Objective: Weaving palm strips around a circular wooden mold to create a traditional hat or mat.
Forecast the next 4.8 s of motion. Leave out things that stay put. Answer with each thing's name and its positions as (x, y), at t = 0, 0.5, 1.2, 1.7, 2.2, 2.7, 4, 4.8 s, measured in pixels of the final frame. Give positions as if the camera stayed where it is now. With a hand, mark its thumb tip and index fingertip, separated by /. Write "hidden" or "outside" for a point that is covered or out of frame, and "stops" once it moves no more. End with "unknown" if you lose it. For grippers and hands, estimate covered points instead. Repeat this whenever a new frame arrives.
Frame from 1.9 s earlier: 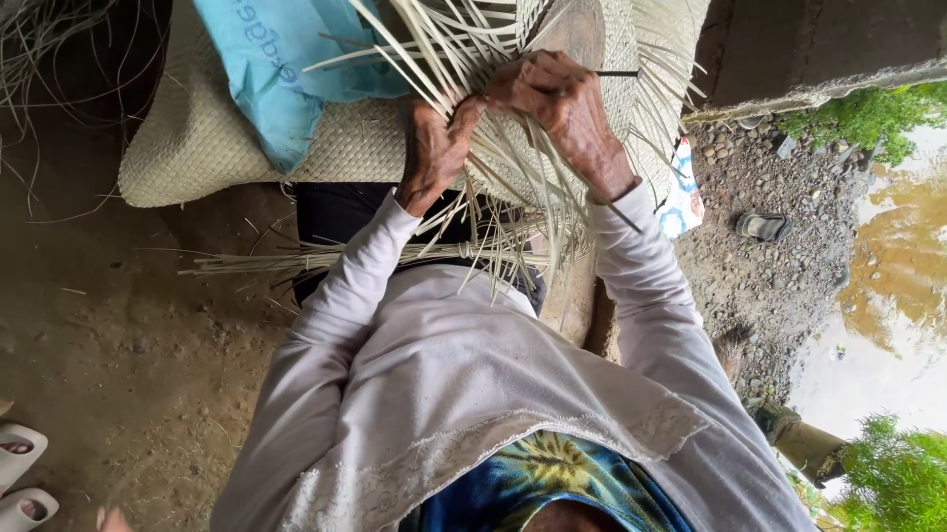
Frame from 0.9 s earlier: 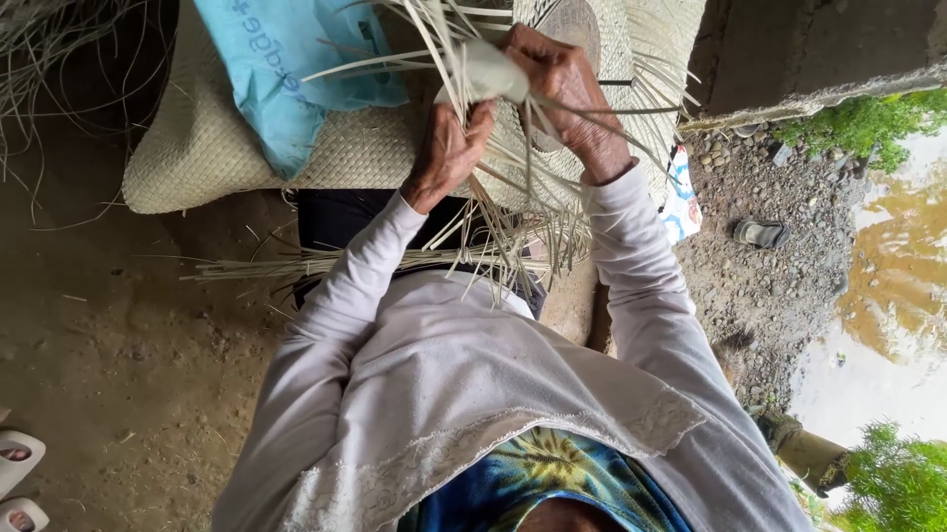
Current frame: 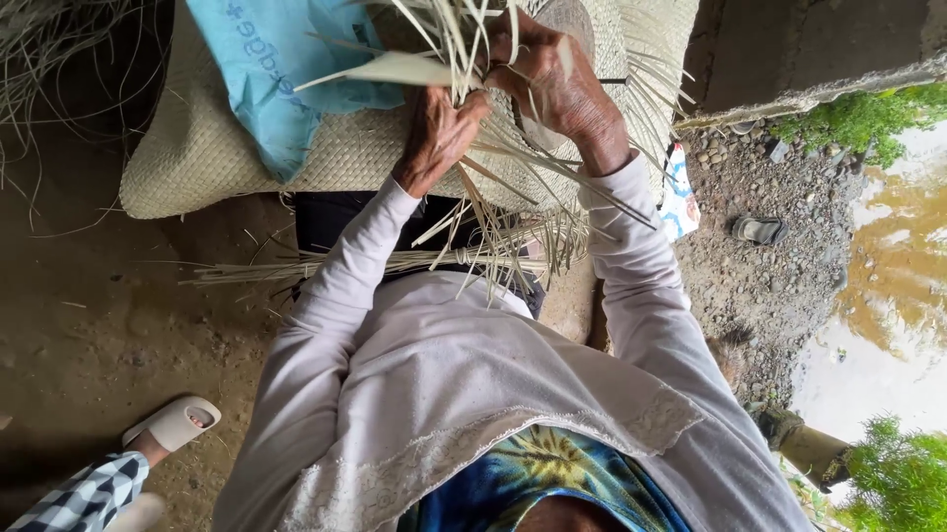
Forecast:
left hand: (476, 103)/(482, 94) (454, 87)/(492, 93) (466, 83)/(505, 86) (482, 100)/(496, 84) (484, 99)/(474, 97) (499, 85)/(460, 85) (486, 64)/(468, 82) (512, 73)/(499, 71)
right hand: (486, 68)/(482, 58) (494, 56)/(498, 69) (516, 54)/(507, 56) (510, 66)/(504, 63) (507, 44)/(506, 50) (509, 71)/(511, 78) (538, 55)/(547, 50) (528, 117)/(544, 113)

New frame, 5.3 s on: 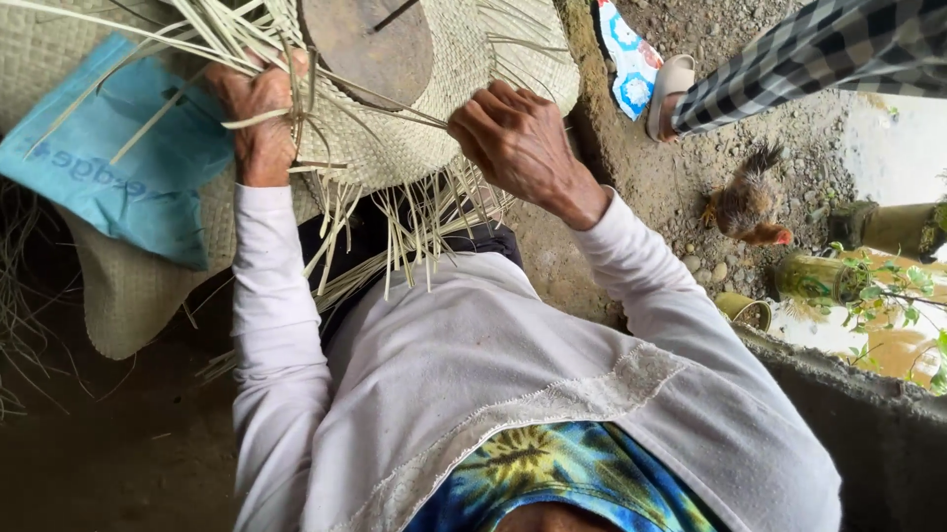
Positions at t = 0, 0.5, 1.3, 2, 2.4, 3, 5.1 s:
partly woven palm hat on wooden mold: (367, 62) (371, 67) (374, 47) (350, 47) (325, 43) (312, 55) (350, 49)
left hand: (295, 59)/(269, 52) (303, 56)/(248, 37) (325, 71)/(311, 88) (306, 110)/(328, 76) (251, 86)/(269, 96) (296, 163)/(298, 175) (283, 173)/(293, 176)
right hand: (456, 120)/(469, 132) (534, 164)/(537, 172) (533, 182)/(532, 202) (323, 66)/(308, 89) (321, 193)/(324, 197) (299, 155)/(291, 163) (269, 77)/(263, 27)

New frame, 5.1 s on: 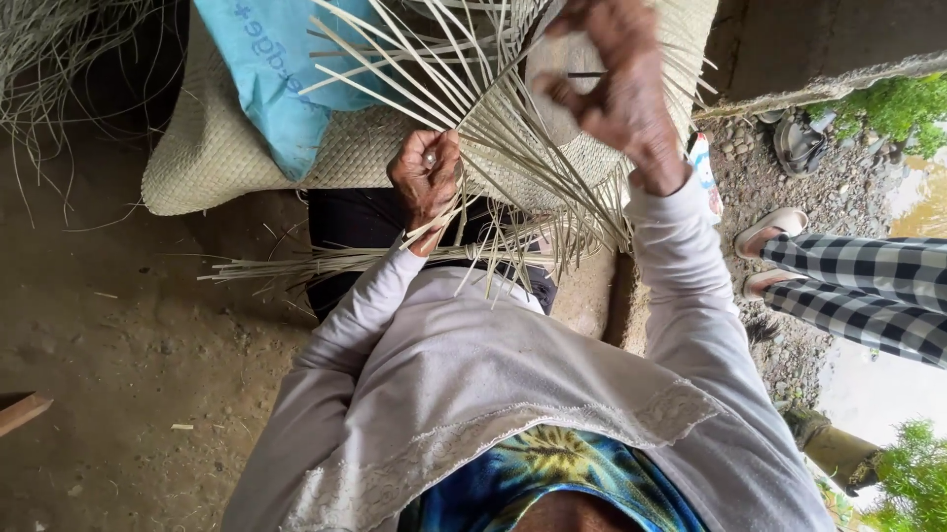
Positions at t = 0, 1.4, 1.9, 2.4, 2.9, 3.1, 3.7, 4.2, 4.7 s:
left hand: (432, 142)/(440, 149) (451, 138)/(458, 134) (459, 142)/(461, 137) (454, 128)/(461, 140) (460, 129)/(459, 132) (457, 129)/(463, 132) (463, 122)/(467, 116) (471, 119)/(470, 123) (473, 116)/(472, 102)
right hand: (525, 78)/(549, 40) (474, 121)/(471, 122) (466, 100)/(475, 120) (469, 153)/(460, 135) (466, 136)/(454, 125) (455, 122)/(455, 117) (465, 126)/(462, 122) (464, 98)/(467, 89) (478, 100)/(481, 106)

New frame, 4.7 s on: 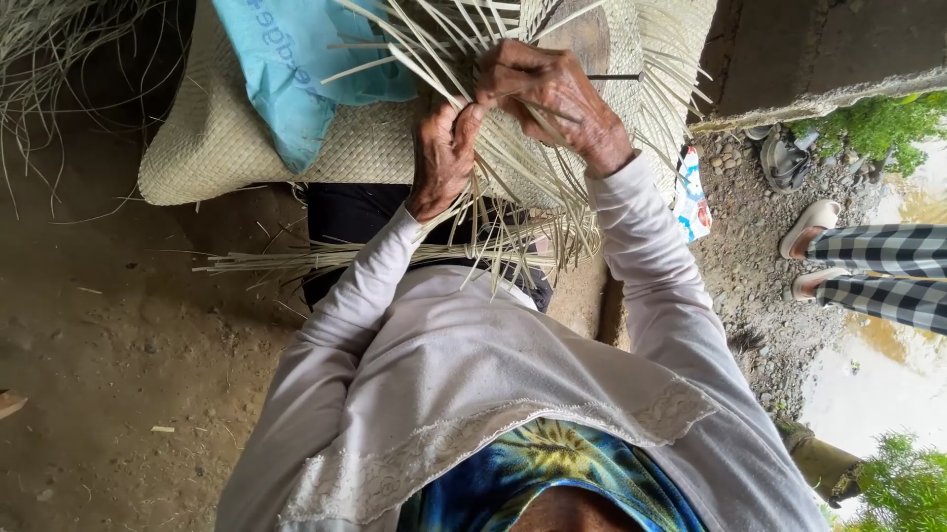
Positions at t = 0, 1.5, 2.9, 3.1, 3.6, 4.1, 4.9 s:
left hand: (477, 111)/(476, 98) (486, 102)/(464, 102) (486, 79)/(451, 103) (497, 82)/(469, 106) (491, 80)/(473, 114) (492, 80)/(480, 110) (480, 83)/(478, 90)
right hand: (483, 93)/(486, 99) (482, 69)/(484, 74) (505, 96)/(520, 96) (510, 103)/(528, 109) (591, 176)/(594, 184) (647, 223)/(641, 224) (781, 139)/(775, 153)

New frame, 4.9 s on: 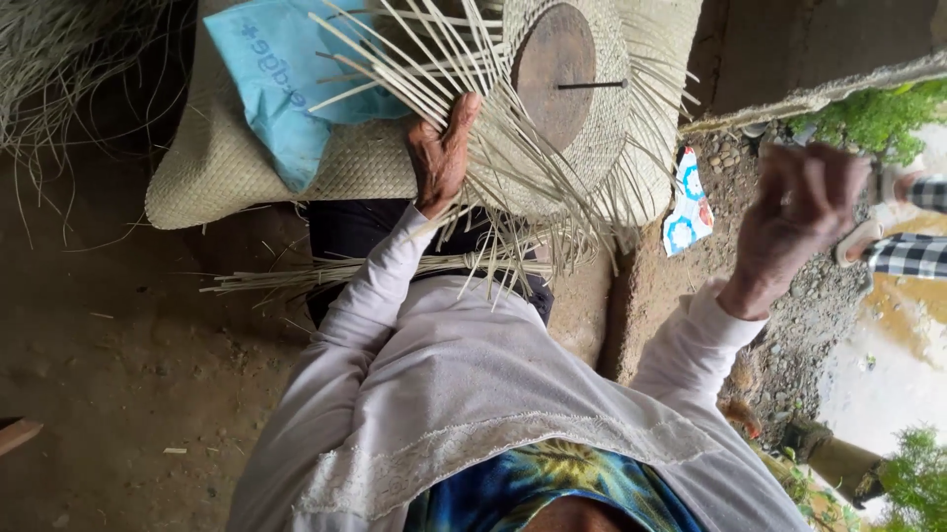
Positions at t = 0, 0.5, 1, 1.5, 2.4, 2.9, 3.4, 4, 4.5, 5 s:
light blue bag: (303, 80) (303, 80) (303, 80) (293, 47) (243, 23) (267, 59) (224, 153) (313, 282) (382, 336) (381, 360)
left hand: (469, 100)/(467, 107) (191, 54)/(219, 52) (239, 26)/(235, 16) (262, 66)/(233, 45) (205, 73)/(174, 45) (234, 95)/(231, 87) (185, 161)/(189, 150) (297, 281)/(295, 281) (395, 331)/(380, 328) (262, 270)/(259, 283)
right hand: (765, 139)/(760, 153) outside outside outside outside (618, 40)/(618, 26) (499, 348)/(472, 320) (373, 327)/(371, 290) (366, 352)/(371, 327) (366, 365)/(347, 350)

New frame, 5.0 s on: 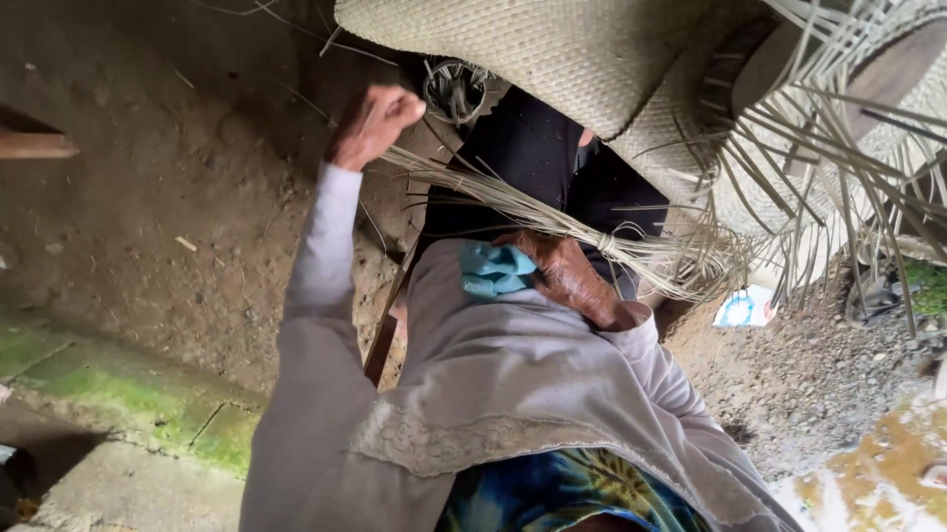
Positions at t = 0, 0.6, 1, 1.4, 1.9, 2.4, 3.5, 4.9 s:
light blue bag: (496, 269) (499, 165) (373, 73) (383, 94) (494, 113) (497, 132) hidden hidden
large woven palm mat: (592, 59) (592, 59) (592, 59) (592, 59) (592, 59) (592, 59) outside (650, 36)
left hand: (426, 112)/(415, 123) (492, 232)/(477, 136) (334, 84)/(356, 71) (366, 90)/(359, 78) (474, 132)/(453, 120) (497, 151)/(476, 130) outside (705, 59)/(767, 48)
right hand: (507, 266)/(497, 241) (508, 163)/(499, 150) (501, 237)/(493, 210) (504, 234)/(499, 209) (512, 142)/(520, 133) (519, 167)/(525, 158) (578, 20)/(584, 1) outside

